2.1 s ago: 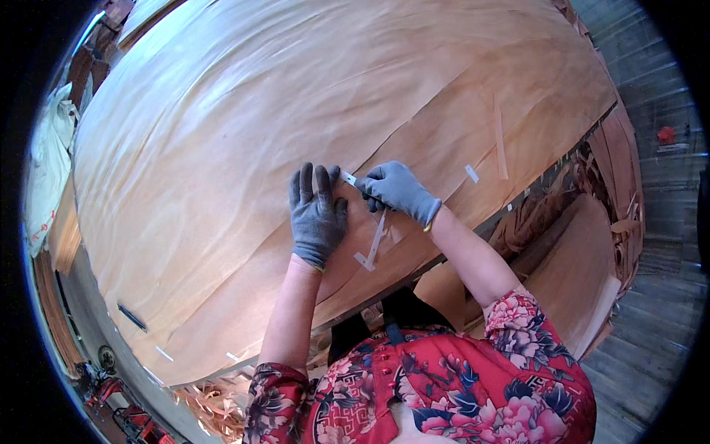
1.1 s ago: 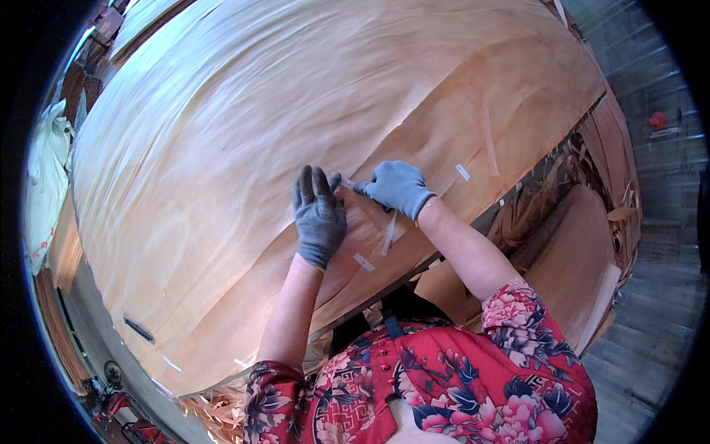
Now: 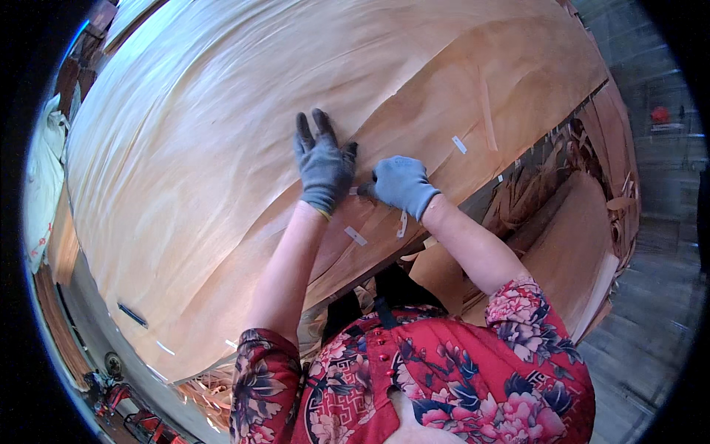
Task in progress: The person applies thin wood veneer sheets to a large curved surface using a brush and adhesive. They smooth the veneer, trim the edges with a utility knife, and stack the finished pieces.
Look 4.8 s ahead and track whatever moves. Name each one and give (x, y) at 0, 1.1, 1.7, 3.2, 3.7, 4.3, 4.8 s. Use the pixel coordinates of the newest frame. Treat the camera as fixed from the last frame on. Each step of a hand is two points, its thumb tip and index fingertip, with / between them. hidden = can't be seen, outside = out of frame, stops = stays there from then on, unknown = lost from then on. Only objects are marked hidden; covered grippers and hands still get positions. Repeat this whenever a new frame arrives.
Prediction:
white paper tape strip: (362, 191) (311, 181) (305, 180) (212, 285) (213, 280) (244, 242) (271, 227)
left hand: (350, 145)/(323, 110) (297, 194)/(270, 164) (298, 195)/(291, 172) (210, 299)/(176, 302) (198, 282)/(158, 299) (190, 262)/(157, 274) (267, 248)/(257, 223)
right hand: (369, 187)/(382, 183) (311, 179)/(327, 193) (307, 184)/(335, 184) (211, 287)/(216, 273) (216, 275)/(220, 259) (244, 247)/(259, 250) (268, 227)/(286, 225)

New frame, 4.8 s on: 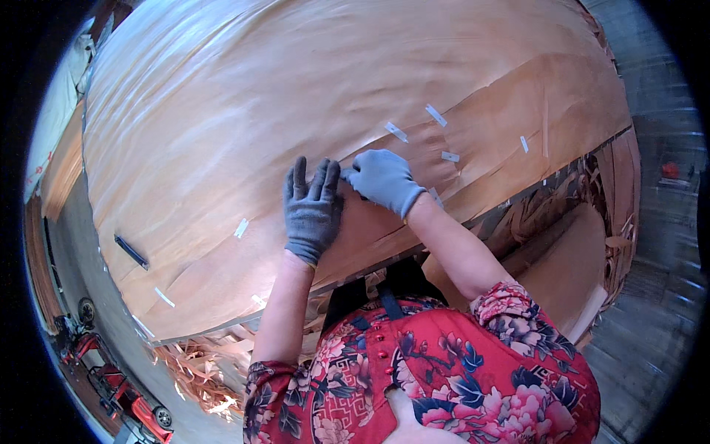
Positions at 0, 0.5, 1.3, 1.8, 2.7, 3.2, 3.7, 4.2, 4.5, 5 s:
white paper tape strip: (346, 173) (398, 208) (404, 250) (351, 232) (348, 271) (344, 264) (347, 259) stops
narrow veneer scrap: (546, 129) (546, 129) (546, 129) (546, 129) (546, 129) (546, 129) (546, 129) (546, 129) (546, 129) (580, 158)
left hand: (336, 195)/(337, 164) (337, 194)/(339, 166) (364, 274)/(339, 278) (326, 289)/(275, 313) (323, 274)/(306, 259) (324, 273)/(306, 258) (326, 274)/(307, 260) (314, 244)/(282, 230) (352, 199)/(324, 176) (356, 198)/(328, 173)
right hand: (346, 172)/(361, 176) (403, 209)/(400, 219) (406, 252)/(414, 246) (370, 257)/(356, 218) (359, 264)/(362, 256) (345, 248)/(364, 256) (357, 253)/(378, 245) (441, 237)/(447, 236) (531, 164)/(547, 159) (551, 163)/(560, 163)

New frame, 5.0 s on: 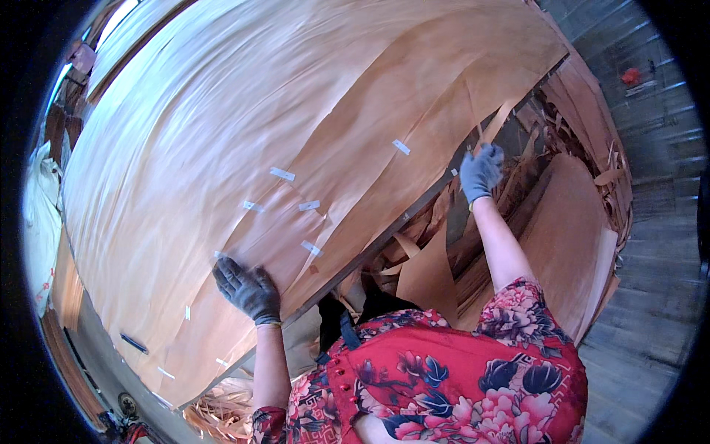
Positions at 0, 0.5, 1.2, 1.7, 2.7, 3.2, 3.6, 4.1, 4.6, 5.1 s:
narrow veneer scrap: (488, 125) (487, 141) (482, 129) hidden hidden hidden hidden hidden hidden hidden
left hand: (256, 267)/(224, 256) (258, 266)/(227, 255) (249, 266)/(223, 255) (256, 270)/(226, 257) (278, 426)/(267, 422) (324, 443)/(321, 442) (308, 443)/(307, 442) (217, 441)/(215, 440) (151, 379)/(147, 370) (101, 292)/(99, 284)
right hand: (462, 145)/(476, 140) (308, 199)/(312, 156) (479, 140)/(492, 141) (391, 233)/(409, 205) (284, 325)/(272, 299) (168, 381)/(147, 367) (167, 396)/(148, 384) (169, 395)/(152, 381) (155, 393)/(146, 379) (118, 315)/(113, 305)

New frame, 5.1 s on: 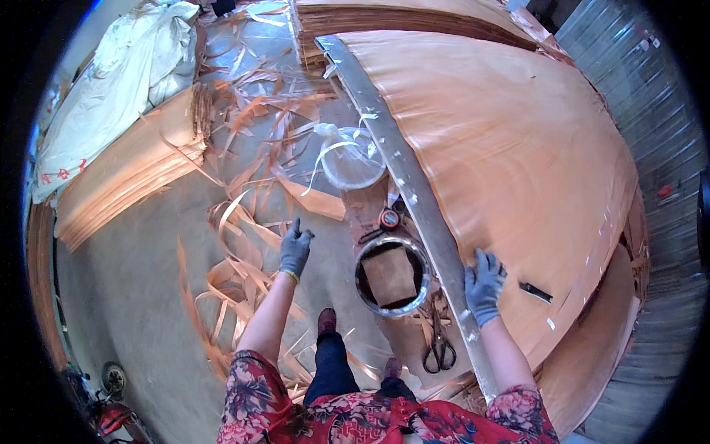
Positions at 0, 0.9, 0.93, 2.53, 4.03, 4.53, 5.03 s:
long white paper tape strip: (325, 153) (327, 173) (330, 174) (361, 258) (403, 277) (399, 295) (470, 381)
left hand: (310, 231)/(298, 217) (301, 196)/(301, 186) (302, 203)/(301, 191) (310, 274)/(311, 268) (373, 273)/(361, 272) (288, 282)/(274, 292) (423, 397)/(407, 395)
right hand: (469, 268)/(480, 251) (465, 278)/(477, 259) (464, 279)/(476, 260) (358, 303)/(365, 290) (362, 296)/(377, 275) (346, 298)/(354, 281) (425, 411)/(421, 404)

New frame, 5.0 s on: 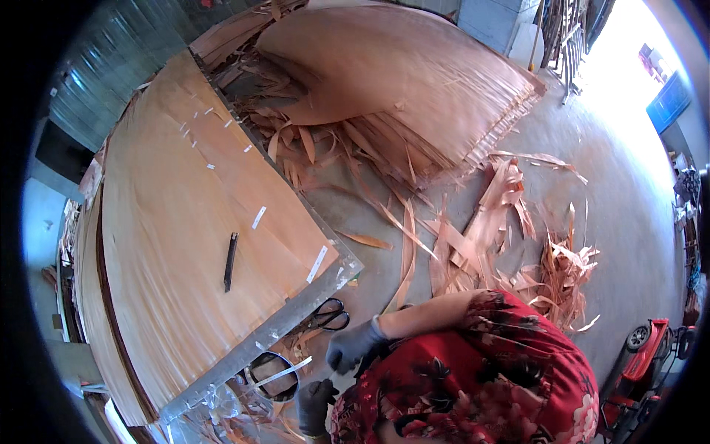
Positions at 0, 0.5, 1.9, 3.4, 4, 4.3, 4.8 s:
black utility knife: (231, 262) (231, 262) (231, 262) (231, 262) (240, 288) (244, 300) (181, 137)
long white paper tape strip: (284, 373) (351, 257) hidden (235, 80) (231, 87) (241, 83) (222, 82)
left hand: (329, 381)/(335, 387) (329, 276)/(336, 286) (281, 72)/(279, 75) (237, 190)/(234, 199) (257, 307)/(263, 325) (251, 293)/(251, 310) (183, 136)/(176, 136)
right hand: (345, 373)/(345, 370) (420, 215)/(415, 208) (290, 83)/(288, 85) (221, 79)/(225, 79) (232, 84)/(237, 86) (229, 81)/(232, 83) (222, 80)/(226, 80)

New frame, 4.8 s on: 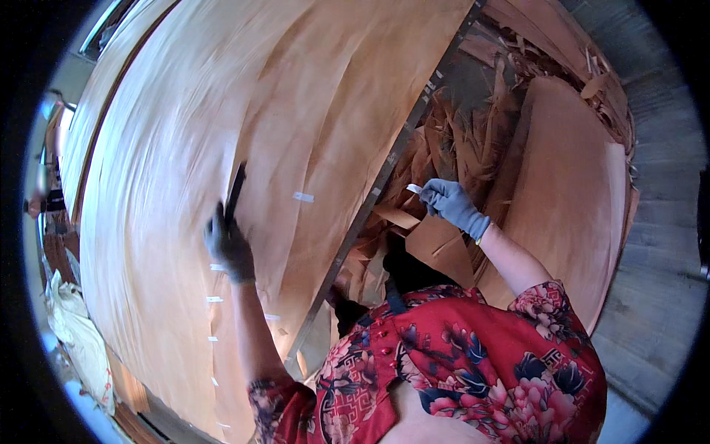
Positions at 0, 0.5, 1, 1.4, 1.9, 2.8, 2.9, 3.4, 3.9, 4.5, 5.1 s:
black utility knife: (235, 193) (272, 154) (293, 192) (293, 192) (293, 192) (314, 169) (319, 168) (295, 172) (358, 38) (314, 72) outside
long white paper tape strip: (416, 190) (380, 176) (366, 182) (360, 181) (377, 178) (451, 210) (468, 217) (512, 248) (526, 205) (551, 163) (559, 92)
left hand: (229, 219)/(219, 203) (319, 190)/(260, 172) (365, 201)/(319, 173) (365, 206)/(358, 186) (369, 201)/(367, 176) (304, 184)/(297, 168) (306, 183)/(294, 171) (291, 197)/(266, 162) (355, 42)/(351, 34) (322, 75)/(311, 62) outside
right hand: (422, 191)/(423, 200) (394, 177)/(394, 179) (373, 181)/(386, 181) (366, 177)/(384, 180) (377, 180)/(386, 180) (452, 208)/(453, 223) (469, 214)/(468, 230) (512, 249)/(508, 257) (526, 205)/(523, 216) (552, 164)/(547, 168) (559, 90)/(556, 95)

